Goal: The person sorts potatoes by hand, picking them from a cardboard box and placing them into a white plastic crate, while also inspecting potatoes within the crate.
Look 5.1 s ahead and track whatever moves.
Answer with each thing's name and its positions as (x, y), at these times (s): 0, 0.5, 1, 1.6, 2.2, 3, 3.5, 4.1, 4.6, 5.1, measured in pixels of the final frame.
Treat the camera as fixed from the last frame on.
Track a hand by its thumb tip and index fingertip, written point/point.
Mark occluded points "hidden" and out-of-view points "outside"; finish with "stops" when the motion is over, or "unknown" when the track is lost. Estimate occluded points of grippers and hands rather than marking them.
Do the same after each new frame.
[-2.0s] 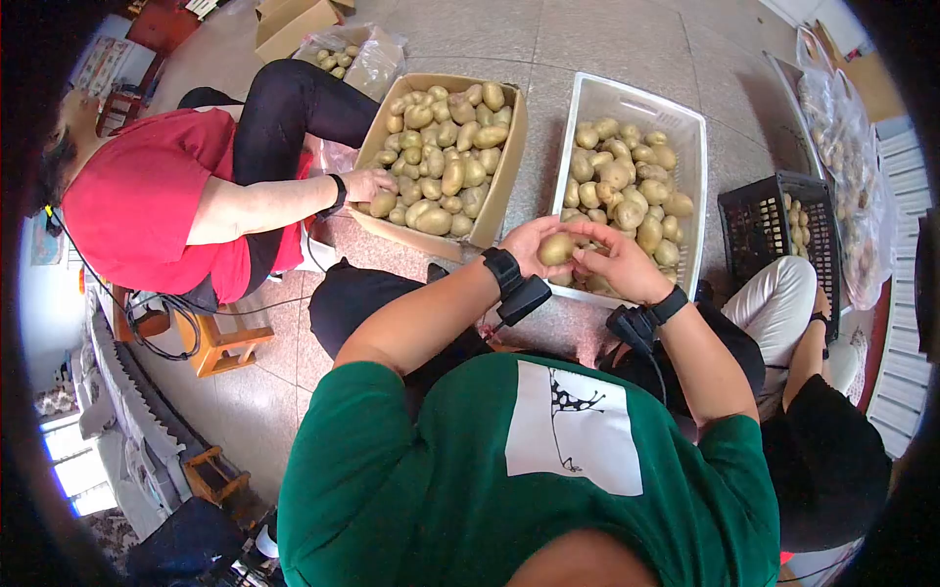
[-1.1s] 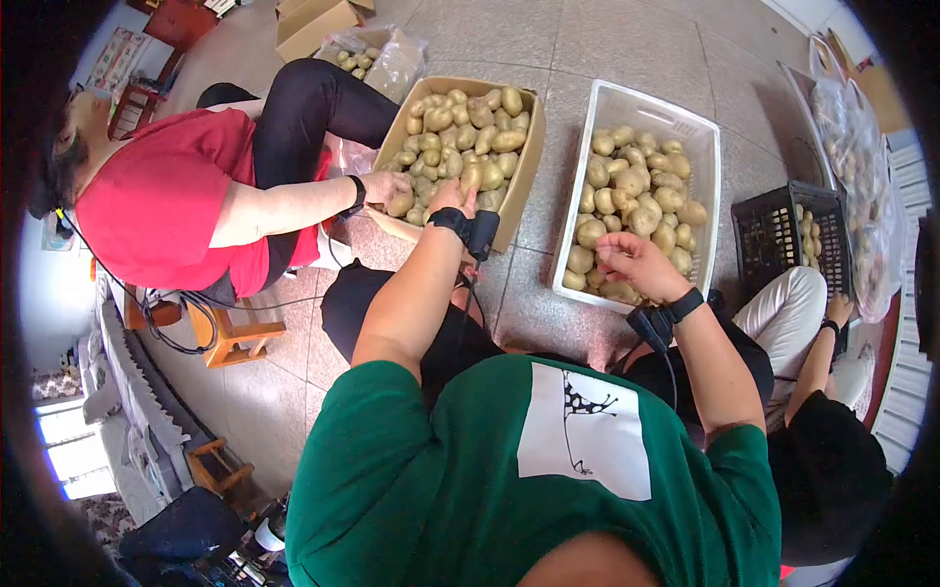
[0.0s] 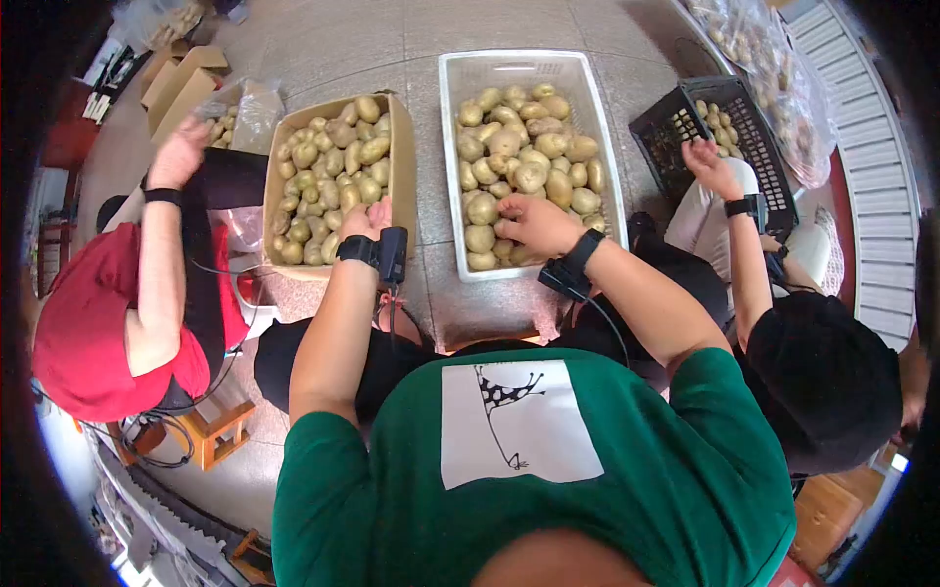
yellow-brown potato: hidden hidden hidden (511, 216) (465, 246) hidden hidden hidden hidden hidden
left hand: (350, 204)/(367, 200) (407, 207)/(411, 208) (416, 205)/(422, 208) (446, 213)/(451, 218) (464, 209)/(483, 213) (319, 217)/(330, 208) (471, 207)/(512, 188) (536, 583)/outside (411, 197)/(412, 191) (432, 204)/(434, 202)
right hand: (504, 228)/(504, 212) (540, 202)/(551, 167) (550, 230)/(554, 207) (509, 227)/(513, 207) (485, 244)/(480, 227) (486, 242)/(487, 228) (496, 235)/(492, 210) (495, 255)/(495, 244) (520, 219)/(520, 203) (527, 200)/(524, 168)

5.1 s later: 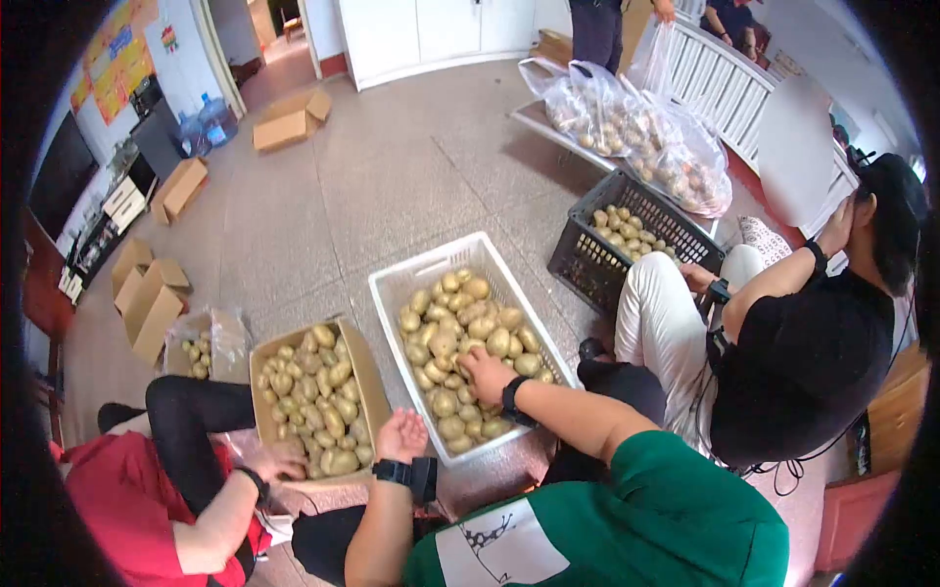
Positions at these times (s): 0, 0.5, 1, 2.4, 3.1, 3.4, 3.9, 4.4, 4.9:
pale yellow potato: hidden (480, 365) (445, 414) hidden hidden hidden hidden hidden hidden
left hand: (400, 413)/(401, 410) (413, 414)/(410, 408) (425, 408)/(437, 400) (335, 434)/(335, 447) (343, 421)/(342, 429) (336, 414)/(350, 408) (347, 419)/(354, 410) (353, 418)/(359, 412) (356, 419)/(361, 414)
right hand: (475, 385)/(463, 360) (479, 389)/(474, 363) (454, 431)/(446, 402) (454, 429)/(454, 422) (469, 425)/(470, 420) (479, 425)/(482, 417) (477, 425)/(482, 417) (481, 429)/(490, 422) (479, 430)/(491, 422)

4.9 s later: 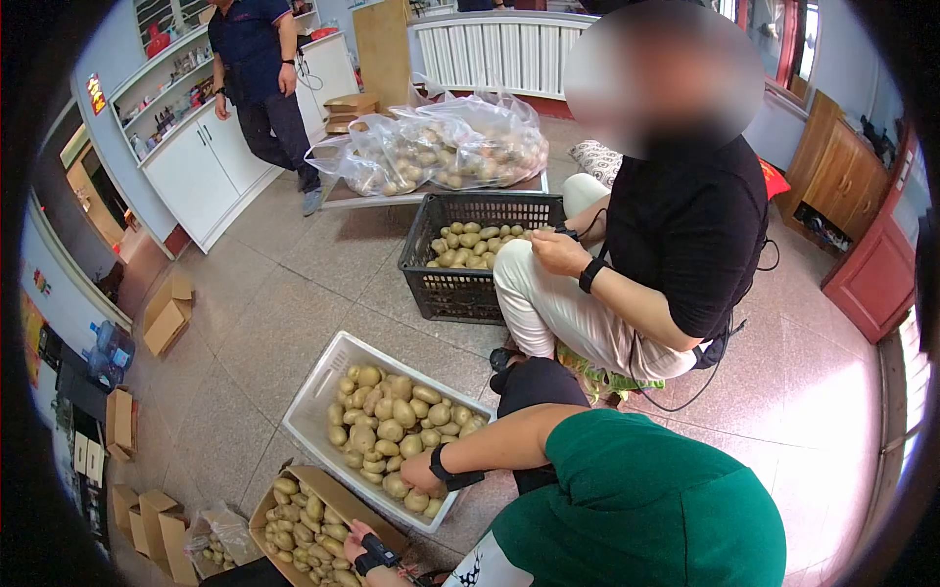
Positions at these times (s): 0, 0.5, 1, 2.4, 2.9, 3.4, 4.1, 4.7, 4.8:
right hand: (420, 493)/(425, 482) (421, 494)/(425, 482) (423, 495)/(426, 484) (425, 497)/(427, 487) (425, 493)/(422, 487) (417, 491)/(414, 484) (414, 448)/(391, 422) (378, 457)/(377, 438) (365, 474)/(373, 462)

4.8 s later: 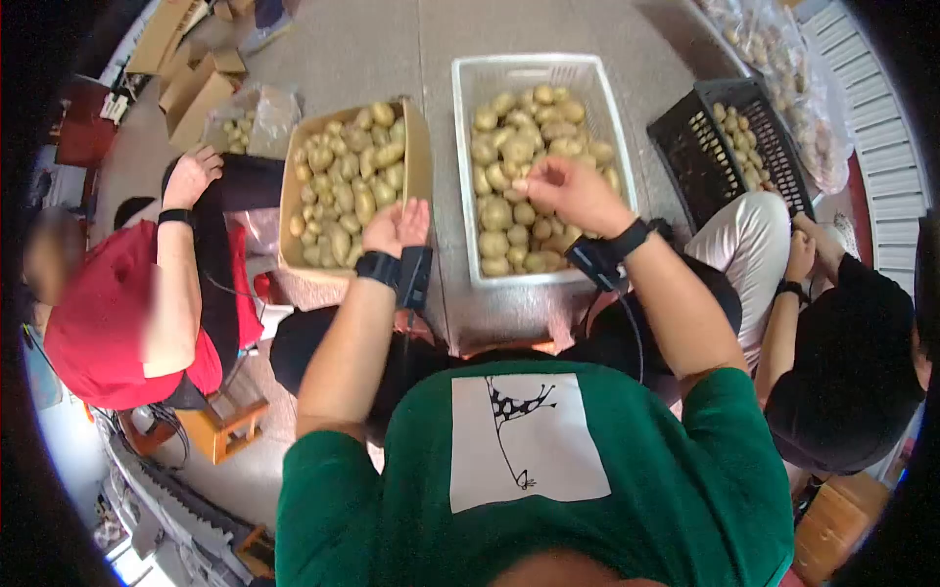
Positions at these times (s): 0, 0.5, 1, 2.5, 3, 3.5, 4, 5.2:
yellow potato: hidden hidden hidden hidden hidden hidden (572, 215) (361, 209)
left hand: (395, 206)/(404, 203) (430, 204)/(436, 205) (433, 198)/(439, 199) (432, 198)/(438, 198) (415, 199)/(420, 199) (421, 209)/(426, 209) (439, 221)/(444, 223) (358, 217)/(346, 217)
right hand: (525, 190)/(537, 186) (545, 274)/(531, 232) (545, 302)/(525, 270) (570, 154)/(576, 141) (581, 206)/(596, 186) (586, 220)/(596, 206) (572, 228)/(579, 219) (519, 232)/(525, 225)

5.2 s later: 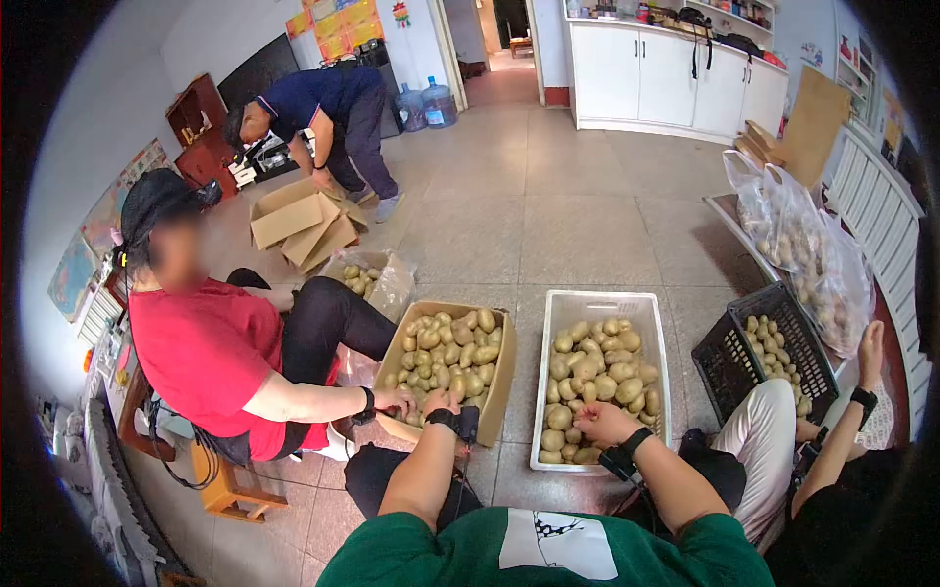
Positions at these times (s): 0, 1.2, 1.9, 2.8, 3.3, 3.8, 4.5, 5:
small yellow potato: hidden hidden hidden hidden hidden hidden (550, 425) (504, 413)
left hand: (454, 392)/(443, 389) (463, 397)/(453, 402) (491, 394)/(499, 394) (496, 394)/(504, 393) (503, 397)/(512, 398) (521, 407)/(524, 407) (549, 406)/(557, 408) (513, 394)/(513, 395)
right hand: (577, 426)/(581, 423) (596, 455)/(604, 442) (600, 459)/(605, 450) (603, 461)/(604, 447) (601, 461)/(604, 457) (590, 430)/(593, 428) (563, 421)/(564, 416) (564, 424)/(561, 417)

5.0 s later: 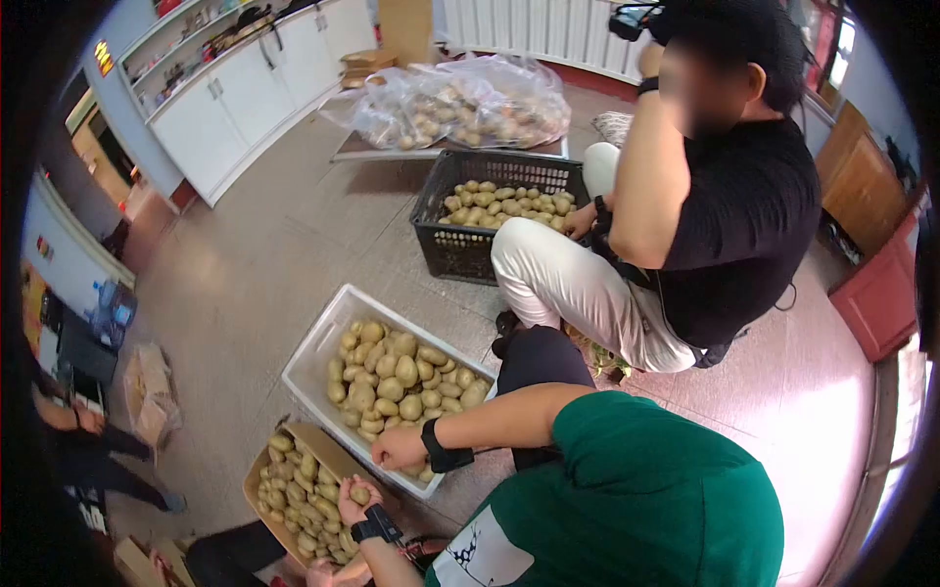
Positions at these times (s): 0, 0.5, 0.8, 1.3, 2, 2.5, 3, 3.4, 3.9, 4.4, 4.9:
small yellow potato: (360, 495) (343, 510) hidden hidden hidden hidden hidden hidden hidden hidden hidden
small yellow potato: hidden hidden hidden hidden hidden hidden hidden (404, 433) (391, 461) (369, 483) hidden
left hand: (346, 478)/(347, 478) (328, 513)/(333, 508) (327, 523)/(331, 521) (321, 529)/(338, 534) (352, 487)/(354, 480) (376, 462)/(382, 454) (380, 461)/(384, 454) (381, 460)/(387, 453) (377, 454)/(390, 443) (355, 470)/(354, 472) (335, 521)/(338, 518)
right hand: (387, 465)/(380, 462) (394, 465)/(392, 459) (395, 467)/(392, 460) (397, 467)/(396, 459) (406, 422)/(390, 405) (409, 390)/(394, 374) (434, 415)/(432, 410) (422, 444)/(423, 429) (402, 473)/(396, 452) (399, 462)/(387, 452) (418, 455)/(412, 446)

